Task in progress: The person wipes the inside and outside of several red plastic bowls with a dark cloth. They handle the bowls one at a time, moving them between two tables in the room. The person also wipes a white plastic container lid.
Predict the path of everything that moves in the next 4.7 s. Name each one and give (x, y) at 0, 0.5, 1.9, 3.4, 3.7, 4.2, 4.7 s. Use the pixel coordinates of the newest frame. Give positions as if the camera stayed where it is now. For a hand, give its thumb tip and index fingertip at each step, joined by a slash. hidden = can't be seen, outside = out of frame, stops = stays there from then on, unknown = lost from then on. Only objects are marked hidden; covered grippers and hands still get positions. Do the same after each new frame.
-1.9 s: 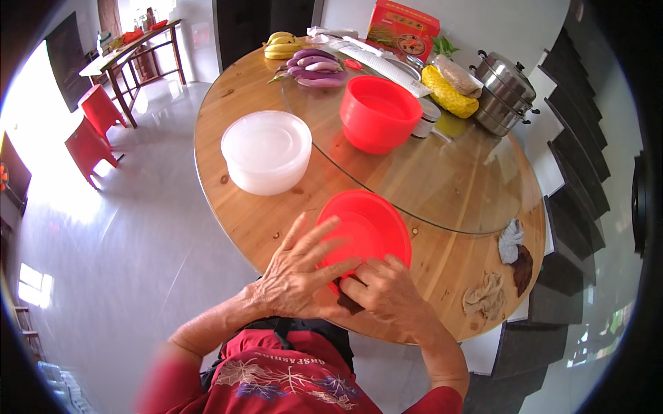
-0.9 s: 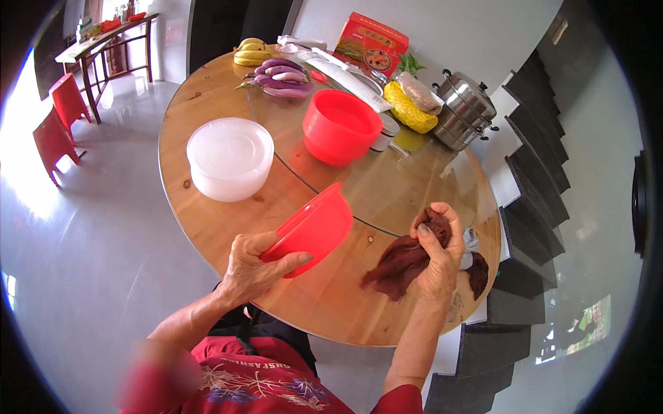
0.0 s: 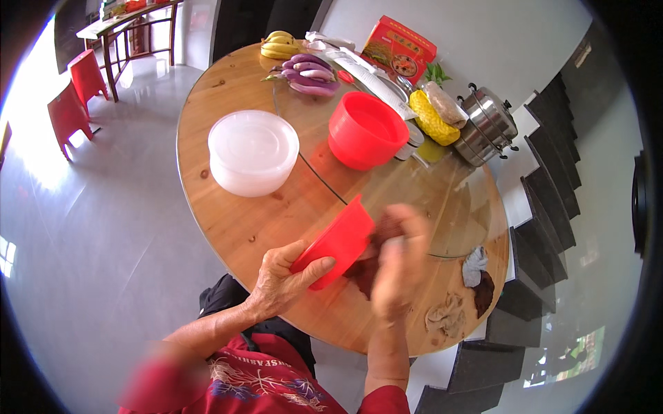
red plastic bowl: (335, 244) (332, 244) (291, 221) (300, 285) (296, 281) (293, 253) (286, 258)
dark brown cloth: (375, 259) (358, 248) (334, 255) (301, 245) (297, 247) (339, 251) (299, 245)
left hand: (329, 265)/(325, 259) (324, 274)/(333, 251) (277, 242)/(282, 222) (301, 279)/(307, 245) (304, 303)/(306, 270) (275, 274)/(283, 238) (285, 303)/(288, 241)
right hand: (388, 240)/(390, 214) (360, 207)/(361, 193) (346, 233)/(363, 218) (302, 245)/(302, 229) (302, 240)/(305, 226) (347, 235)/(346, 221) (307, 247)/(311, 227)

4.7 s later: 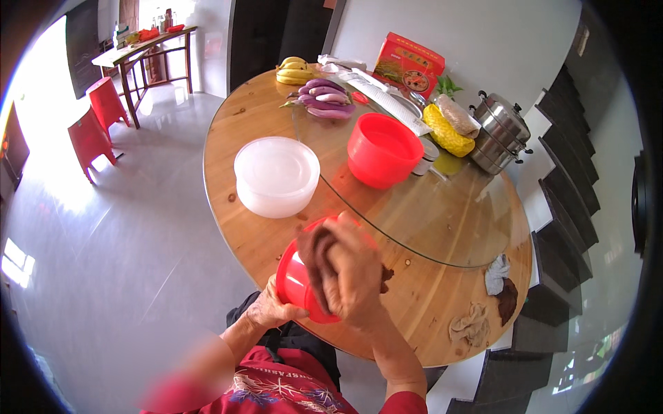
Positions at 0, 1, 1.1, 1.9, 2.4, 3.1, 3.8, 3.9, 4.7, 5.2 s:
red plastic bowl: (309, 273) (358, 220) (356, 219) (381, 248) (355, 270) (341, 253) (337, 261) (339, 261) (336, 260) (339, 255)
dark brown cloth: (319, 259) (327, 270) (344, 275) (428, 255) (391, 285) (348, 245) (352, 244) (353, 250) (346, 249) (311, 288)
left hand: (308, 314)/(310, 258) (327, 233)/(340, 221) (316, 222)/(341, 214) (337, 265)/(342, 263) (320, 258)/(320, 229) (301, 249)/(305, 227) (301, 256)/(301, 235) stops
right hand: (326, 261)/(329, 242) (324, 286)/(333, 280) (338, 284)/(346, 283) (427, 255)/(446, 244) (399, 253)/(409, 250) (344, 254)/(355, 227) (361, 261)/(363, 247) (357, 273)/(360, 262) (351, 273)/(352, 263) (319, 303)/(315, 288)

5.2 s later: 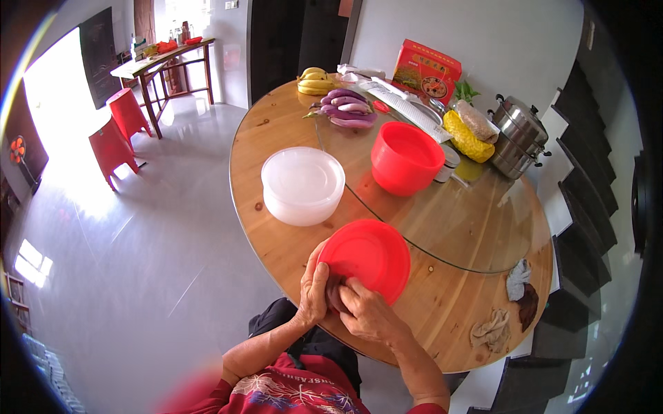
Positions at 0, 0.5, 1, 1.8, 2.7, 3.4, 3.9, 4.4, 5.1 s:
red plastic bowl: (364, 262) (347, 218) (303, 161) (310, 165) stops
red plastic bowl: (409, 149) (409, 149) (409, 149) (409, 149) (409, 148) (415, 139) (414, 137) (422, 133) (419, 226)
dark brown cloth: (336, 294) (393, 318) (391, 314) (389, 315) (383, 314) (383, 314) (383, 313) (383, 313) (424, 283)
left hand: (322, 262)/(329, 241) (294, 211)/(297, 196) (264, 144)/(264, 150) (309, 139)/(302, 117) (405, 173)/(402, 164) (406, 160)/(406, 154) (406, 154)/(404, 153) (414, 126)/(414, 122) (401, 241)/(396, 231)
right hand: (343, 309)/(339, 294) (401, 326)/(400, 314) (395, 314)/(390, 300) (391, 316)/(392, 304) (382, 314)/(383, 300) (383, 312)/(385, 299) (382, 310)/(384, 295) (382, 310)/(385, 295) (429, 280)/(434, 265)

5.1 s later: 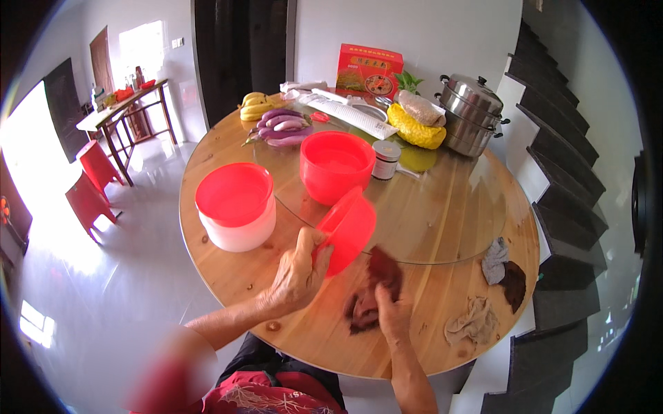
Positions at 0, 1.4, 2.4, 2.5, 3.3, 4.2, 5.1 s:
red plastic bowl: (345, 232) (317, 289) (344, 327) (344, 330) (332, 312) (327, 289) (326, 291)
dark brown cloth: (375, 288) (345, 279) (334, 289) (326, 296) (331, 267) (312, 276) (307, 299)
left hand: (327, 251)/(319, 242) (324, 341)/(337, 314) (313, 313)/(319, 265) (314, 314)/(319, 264) (302, 280)/(312, 268) (286, 276)/(297, 266) (281, 276)/(294, 268)
right hand: (380, 284)/(384, 267) (326, 282)/(353, 246) (345, 305)/(340, 278) (337, 311)/(330, 284) (351, 277)/(341, 262) (317, 293)/(316, 275) (313, 307)/(312, 303)

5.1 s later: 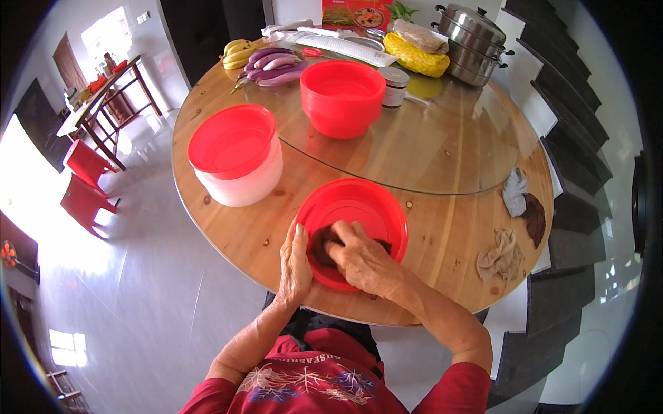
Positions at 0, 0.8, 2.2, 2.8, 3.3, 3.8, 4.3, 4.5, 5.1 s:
red plastic bowl: (351, 234) (351, 232) (338, 230) (330, 221) (343, 232) (347, 240) (346, 243) (341, 243) (346, 239)
dark brown cloth: (329, 246) (315, 246) (317, 272) (322, 269) (364, 203) (364, 198) (348, 213) (343, 219) (323, 264)
left hand: (298, 226)/(309, 214) (277, 228)/(308, 220) (277, 217)/(299, 205) (299, 232)/(282, 200) (309, 226)/(311, 198) (310, 231)/(315, 205) (314, 232)/(319, 207) (310, 235)/(313, 208) (307, 232)/(310, 207)
right hand: (338, 255)/(336, 250) (310, 246)/(305, 222) (320, 290)/(319, 275) (318, 283)/(321, 263) (367, 208)/(359, 197) (375, 210)/(364, 200) (358, 226)/(353, 219) (343, 224)/(343, 218) (329, 258)/(321, 241)

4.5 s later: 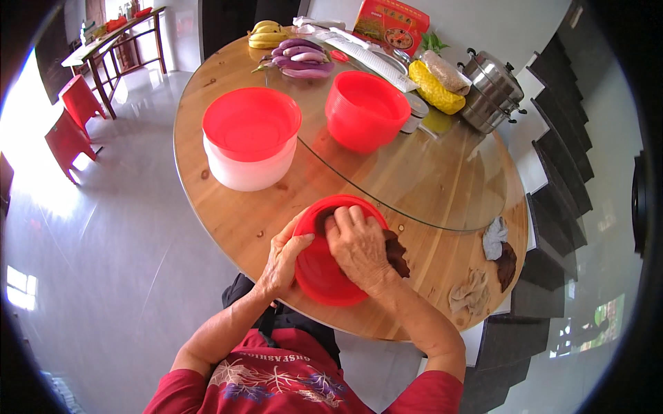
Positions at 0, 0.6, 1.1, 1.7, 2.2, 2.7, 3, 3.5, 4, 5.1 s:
red plastic bowl: (338, 250) (343, 248) (341, 246) (338, 249) (338, 246) (338, 242) (336, 246) (334, 239) (335, 245) (330, 238)
dark brown cloth: (342, 228) (313, 267) (320, 266) (355, 210) (352, 214) (305, 269) (359, 234) (310, 258) (353, 229) (307, 216)
left hand: (310, 236)/(317, 210) (309, 233)/(314, 209) (305, 230)/(311, 208) (306, 234)/(314, 211) (298, 223)/(312, 207) (284, 223)/(303, 207) (294, 224)/(306, 208) (297, 232)/(300, 207) (298, 245)/(300, 211) (286, 233)/(292, 206)
right hand: (341, 233)/(342, 227) (321, 263)/(316, 244) (331, 282)/(329, 263) (362, 212)/(363, 207) (355, 215)/(363, 206) (320, 278)/(316, 269) (366, 245)/(366, 232) (320, 272)/(308, 255) (369, 250)/(369, 240) (315, 240)/(320, 208)

